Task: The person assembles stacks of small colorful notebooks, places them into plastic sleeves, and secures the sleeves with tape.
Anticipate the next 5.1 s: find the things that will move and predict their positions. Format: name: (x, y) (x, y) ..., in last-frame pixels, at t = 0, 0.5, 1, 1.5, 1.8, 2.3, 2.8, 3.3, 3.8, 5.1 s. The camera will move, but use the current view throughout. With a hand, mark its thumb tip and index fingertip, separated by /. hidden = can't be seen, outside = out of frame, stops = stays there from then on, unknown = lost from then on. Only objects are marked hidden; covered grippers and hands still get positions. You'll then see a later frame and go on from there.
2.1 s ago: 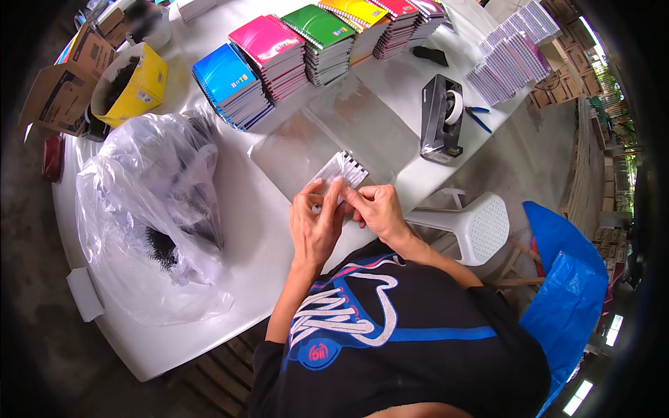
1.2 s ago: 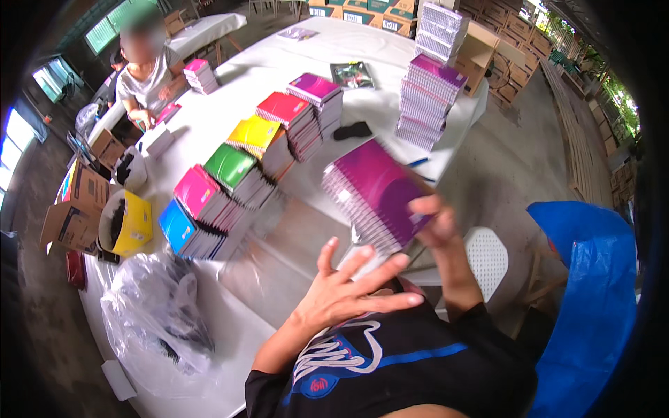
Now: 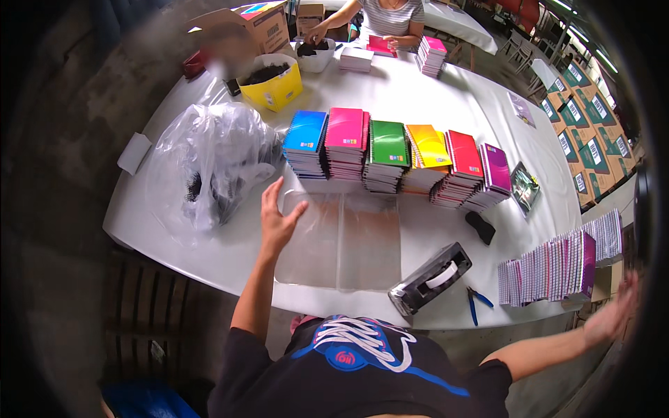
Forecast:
bundle of assorted colorful notebooks: (305, 131) (315, 133) (308, 137) (297, 125) (262, 149) (273, 156) (287, 163) (304, 193) (316, 197) (332, 210)
left hand: (307, 203)/(284, 177) (311, 141)/(293, 130) (303, 140)/(293, 137) (281, 120)/(289, 124) (255, 151)/(271, 142) (266, 154)/(279, 148) (274, 150)/(292, 151) (290, 190)/(306, 175) (306, 194)/(315, 180) (298, 207)/(331, 203)

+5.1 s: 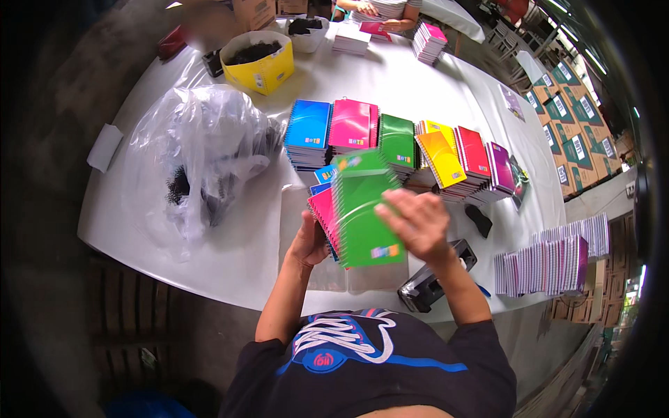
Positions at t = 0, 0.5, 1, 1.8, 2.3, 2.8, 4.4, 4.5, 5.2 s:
bundle of assorted colorful notebooks: (350, 214) (363, 232) (367, 230) (379, 232) (380, 233) (376, 231) (351, 296) (340, 291) (345, 250)
left hand: (310, 211)/(343, 203) (346, 229)/(366, 218) (351, 225)/(366, 216) (366, 223)/(382, 216) (364, 230)/(378, 216) (358, 227)/(375, 216) (317, 278)/(357, 261) (309, 283)/(343, 266) (316, 270)/(318, 222)
right hand: (394, 220)/(383, 205) (452, 189)/(442, 152) (447, 189)/(452, 146) (501, 171)/(499, 155) (417, 273)/(404, 239) (498, 195)/(498, 168) (395, 275)/(366, 278) (412, 261)/(386, 248) (340, 280)/(372, 222)

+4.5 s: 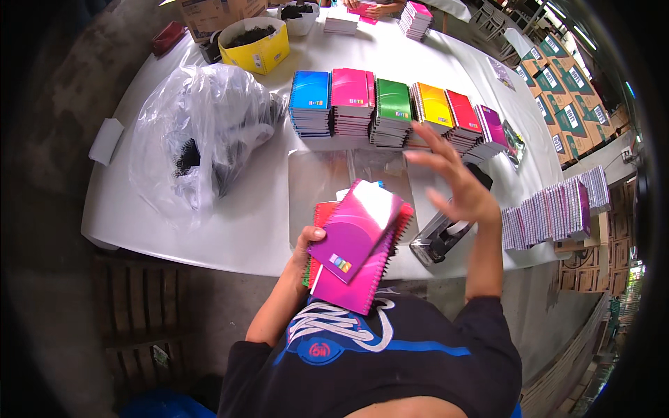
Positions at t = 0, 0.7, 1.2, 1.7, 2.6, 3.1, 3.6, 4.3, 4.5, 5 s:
bundle of assorted colorful notebooks: (354, 238) (354, 204) (356, 209) (356, 196) (356, 190) (355, 189) (349, 190) (345, 188) (348, 190) (346, 182)
left hand: (324, 230)/(355, 216) (329, 221)/(326, 180) (362, 234)/(335, 185) (361, 197)/(335, 178) (323, 206)/(300, 191) (321, 206)/(300, 192) (319, 206)/(307, 188) (323, 216)/(313, 171) (330, 215)/(317, 165) (362, 221)/(341, 155)
right hand: (422, 197)/(398, 175) (352, 235)/(378, 176) (351, 232)/(367, 187) (356, 207)/(364, 181) (354, 187)/(355, 188) (354, 186)/(355, 189) (349, 186)/(349, 189) (345, 185)/(345, 185) (344, 188)/(347, 186) (343, 189)/(373, 165)

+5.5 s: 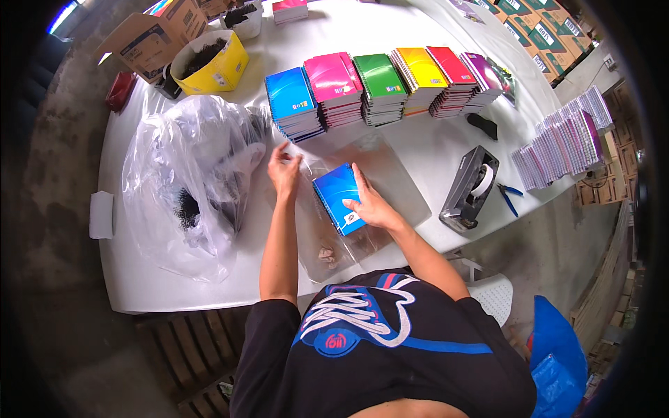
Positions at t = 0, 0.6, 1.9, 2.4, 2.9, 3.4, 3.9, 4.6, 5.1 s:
bundle of assorted colorful notebooks: (341, 199) (352, 197) stops
clear plastic sleeve: (343, 209) (357, 207) stops
left hand: (306, 154)/(295, 142) (357, 214)/(348, 182) (356, 213)/(354, 174) (355, 215)/(359, 186) (356, 215)/(352, 190) (376, 214)/(350, 178) (353, 203)/(341, 186) (349, 203)/(335, 175) (351, 206)/(336, 175)
right hand: (347, 200)/(361, 163) (393, 205)/(409, 187) (382, 191)/(386, 190) (372, 233)/(365, 224) (367, 189)/(337, 184) (361, 198)/(355, 194) (356, 203)/(313, 181) (481, 210)/(475, 210) (456, 222)/(457, 219)

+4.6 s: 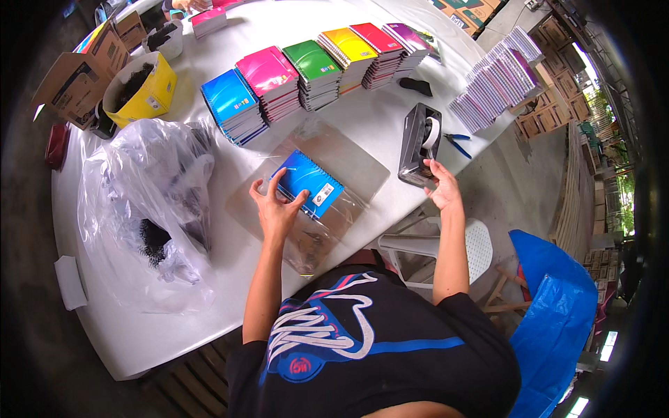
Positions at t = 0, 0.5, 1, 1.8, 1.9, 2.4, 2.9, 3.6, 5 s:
left hand: (306, 194)/(283, 172) (309, 195)/(284, 171) (308, 195)/(283, 171) (330, 218)/(274, 198) (317, 219)/(269, 202) (304, 229)/(313, 194) (309, 234)/(312, 186) (295, 250)/(318, 197) (319, 207)/(300, 193)
right hand: (433, 160)/(427, 162) (414, 177)/(414, 174) (301, 188)/(283, 137) (314, 218)/(310, 157) (316, 209)/(320, 150) (334, 208)/(320, 190) (339, 202)/(332, 183) (429, 181)/(430, 182) (324, 189)/(315, 186)

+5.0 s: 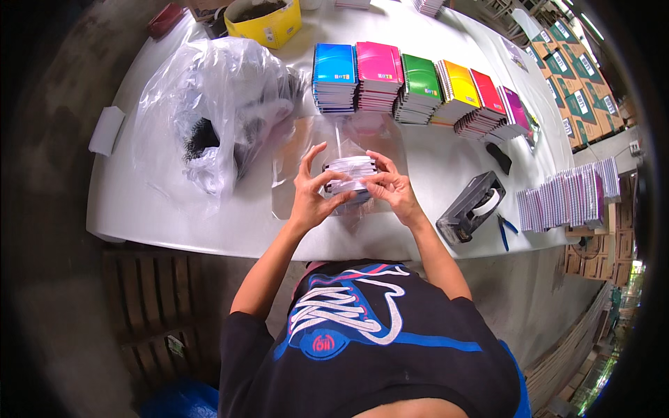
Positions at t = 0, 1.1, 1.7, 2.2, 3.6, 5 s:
left hand: (355, 200)/(347, 177) (345, 151)/(354, 150) (350, 172)/(349, 155) (345, 195)/(357, 184) (347, 199)/(356, 176) (338, 213)/(327, 183)
right hand: (369, 187)/(363, 180) (358, 177)/(357, 162) (359, 173)/(359, 164) (431, 217)/(432, 203) (359, 185)/(349, 208) (391, 209)/(403, 179)

